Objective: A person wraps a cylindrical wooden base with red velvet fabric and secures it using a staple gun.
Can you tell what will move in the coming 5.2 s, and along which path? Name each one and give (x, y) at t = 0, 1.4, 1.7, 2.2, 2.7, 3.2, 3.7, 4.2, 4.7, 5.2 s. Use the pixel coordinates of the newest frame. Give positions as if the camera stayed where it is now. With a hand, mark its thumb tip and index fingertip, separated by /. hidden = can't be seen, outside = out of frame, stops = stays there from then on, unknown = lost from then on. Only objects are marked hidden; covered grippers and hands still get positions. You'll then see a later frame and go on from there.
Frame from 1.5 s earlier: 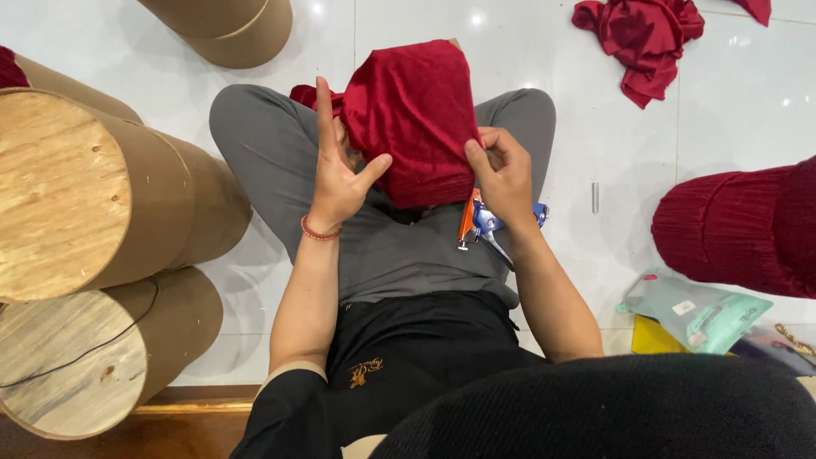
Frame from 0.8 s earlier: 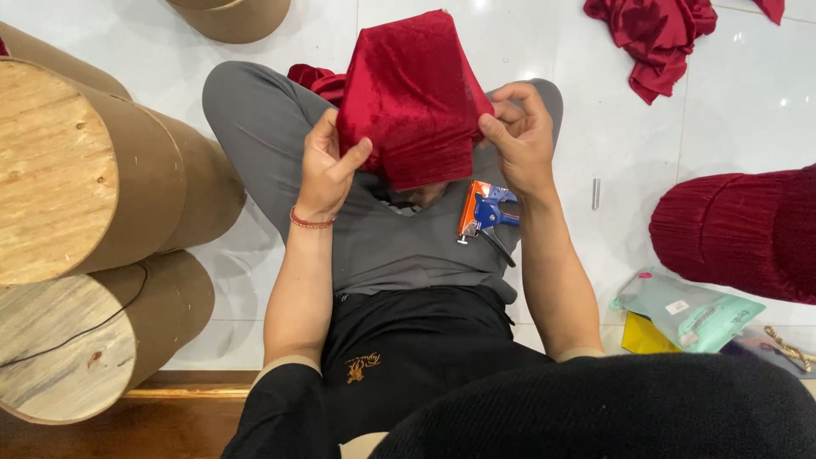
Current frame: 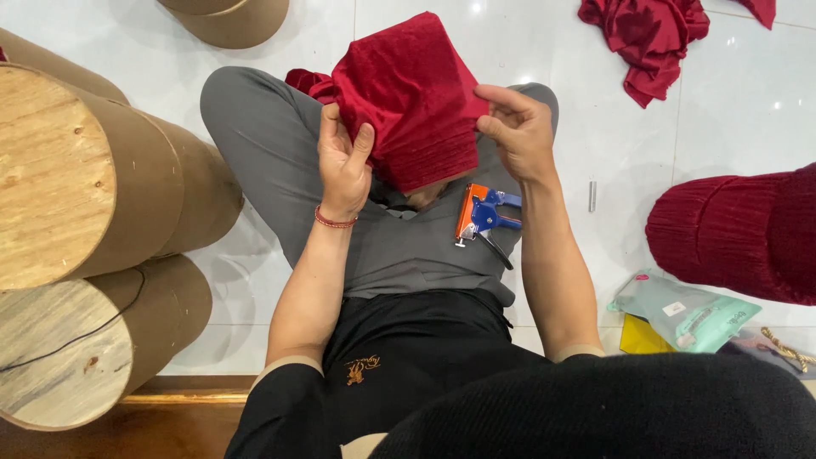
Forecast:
wooden cylinder wrapped in red velvet: (411, 105) (405, 107) (404, 111) (416, 124) (424, 118) (434, 120) (434, 119) (434, 118) (435, 120) (436, 125)
blue and orange staple gun: (482, 214) (482, 214) (482, 214) (482, 214) (482, 214) (482, 214) (484, 213) (514, 193) (471, 159) (465, 156)
left hand: (371, 129)/(356, 107) (395, 146)/(325, 69) (381, 133)/(321, 62) (373, 102)/(348, 86) (440, 130)/(366, 76) (441, 125)/(378, 44) (432, 121)/(368, 54) (434, 127)/(373, 49) (434, 133)/(376, 48) (435, 140)/(382, 48)
right hand: (476, 125)/(477, 89) (459, 134)/(459, 129) (444, 139)/(447, 141) (437, 142)/(430, 127) (434, 139)/(428, 114) (433, 149)/(430, 127) (474, 252)/(489, 196) (513, 236)/(491, 194) (473, 191)/(479, 183) (475, 185)/(479, 177)

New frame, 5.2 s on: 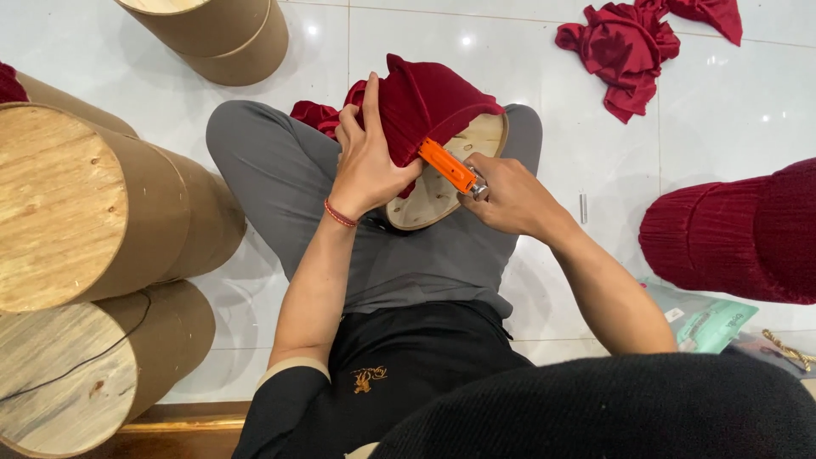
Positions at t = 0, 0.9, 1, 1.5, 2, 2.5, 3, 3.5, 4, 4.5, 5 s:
wooden cylinder wrapped in red velvet: (427, 143) (425, 143) (425, 141) (420, 124) (436, 145) (440, 154) (447, 161) (444, 153) (446, 140) stops
blue and orange staple gun: (454, 170) (477, 218) (473, 241) (470, 253) stops
left hand: (428, 157)/(372, 76) (419, 157)/(361, 79) (429, 160)/(364, 80) (444, 174)/(358, 107) (381, 134)/(390, 122) (454, 56)/outside (449, 152)/(422, 115) (457, 107)/(433, 52) (382, 84)/(384, 74) (407, 137)/(390, 105) (401, 153)/(402, 141)
right hand: (467, 197)/(470, 189) (495, 248)/(494, 213) (488, 264)/(490, 235) (484, 185)/(476, 159) (473, 161)/(489, 147) (475, 192)/(498, 145) (505, 112)/(503, 130) (545, 117)/(483, 115) (502, 153)/(491, 133) (494, 149)/(544, 119) (493, 155)/(505, 142)

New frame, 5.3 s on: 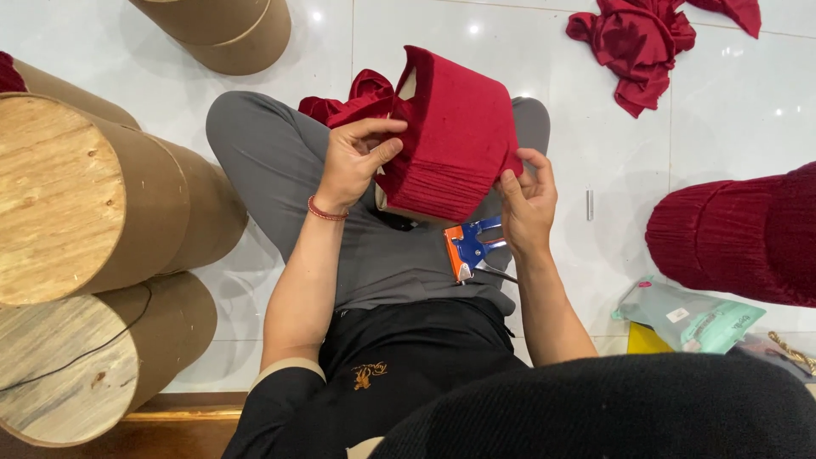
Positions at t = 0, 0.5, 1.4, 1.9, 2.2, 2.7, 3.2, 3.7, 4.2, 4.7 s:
wooden cylinder wrapped in red velvet: (446, 138) (446, 133) (448, 137) (447, 150) (454, 147) (452, 155) (455, 156) (441, 147) (425, 152) (421, 138)
left hand: (403, 144)/(403, 125) (408, 139)/(408, 129) (407, 139)/(414, 125) (396, 141)/(398, 147) (410, 130)/(423, 122) (410, 129)/(416, 124) (424, 131)/(430, 124) (390, 143)/(399, 133) (379, 183)/(377, 175) (402, 195)/(386, 190)
right hand: (505, 171)/(519, 152) (485, 169)/(492, 147) (494, 164)/(494, 154) (493, 171)/(493, 174) (505, 175)/(507, 166) (489, 186)/(490, 184) (490, 186)/(490, 191) (477, 166)/(480, 162) (450, 231)/(453, 184) (470, 173)/(473, 139)

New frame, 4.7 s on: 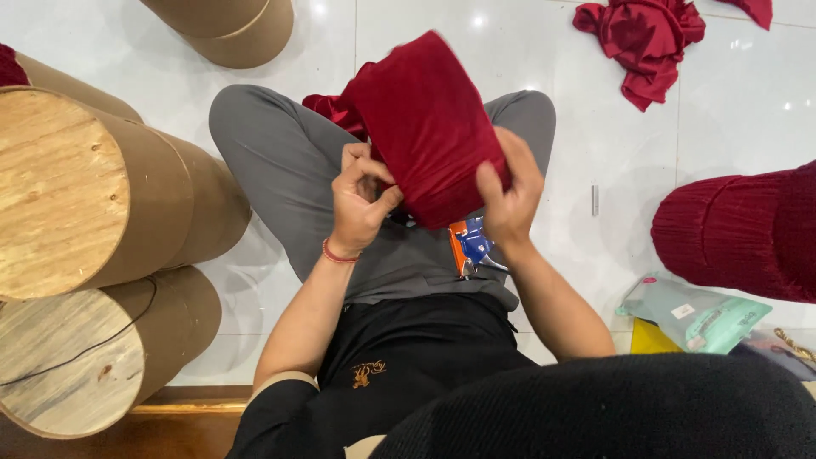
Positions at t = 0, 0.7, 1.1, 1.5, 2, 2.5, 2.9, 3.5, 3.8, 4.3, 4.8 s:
wooden cylinder wrapped in red velvet: (427, 130) (438, 103) (407, 69) (401, 77) stops
blue and orange staple gun: (474, 245) (474, 245) (474, 245) (476, 208) (429, 95) (427, 94) (429, 89) (441, 108) (430, 102) (426, 100) (425, 93)
left hand: (407, 188)/(391, 183) (411, 142)/(464, 44) (406, 71)/outside (399, 64)/outside (405, 81)/outside (408, 86)/outside (408, 84)/outside (404, 81)/(360, 0) (405, 88)/(372, 2) stops
right hand: (477, 165)/(480, 131) (487, 59)/(462, 43) (512, 262)/(502, 218) (505, 240)/(497, 211) (418, 132)/(426, 116) (412, 124)/(417, 127) (410, 110)/(420, 121) (423, 134)/(429, 117) (417, 131)/(423, 120) (413, 122)/(421, 128) (416, 114)/(427, 135)

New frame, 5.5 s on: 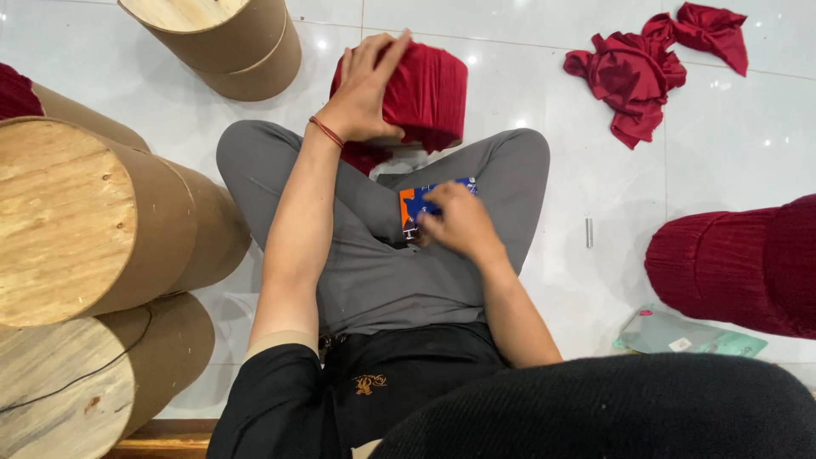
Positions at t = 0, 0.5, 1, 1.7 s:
left hand: (398, 140)/(409, 37) (361, 82)/(355, 28) (384, 83)/(369, 50) (380, 78)/(368, 30)
right hand: (425, 219)/(428, 198) (433, 105)/(442, 81) (442, 106)/(433, 109) (429, 116)/(443, 100)

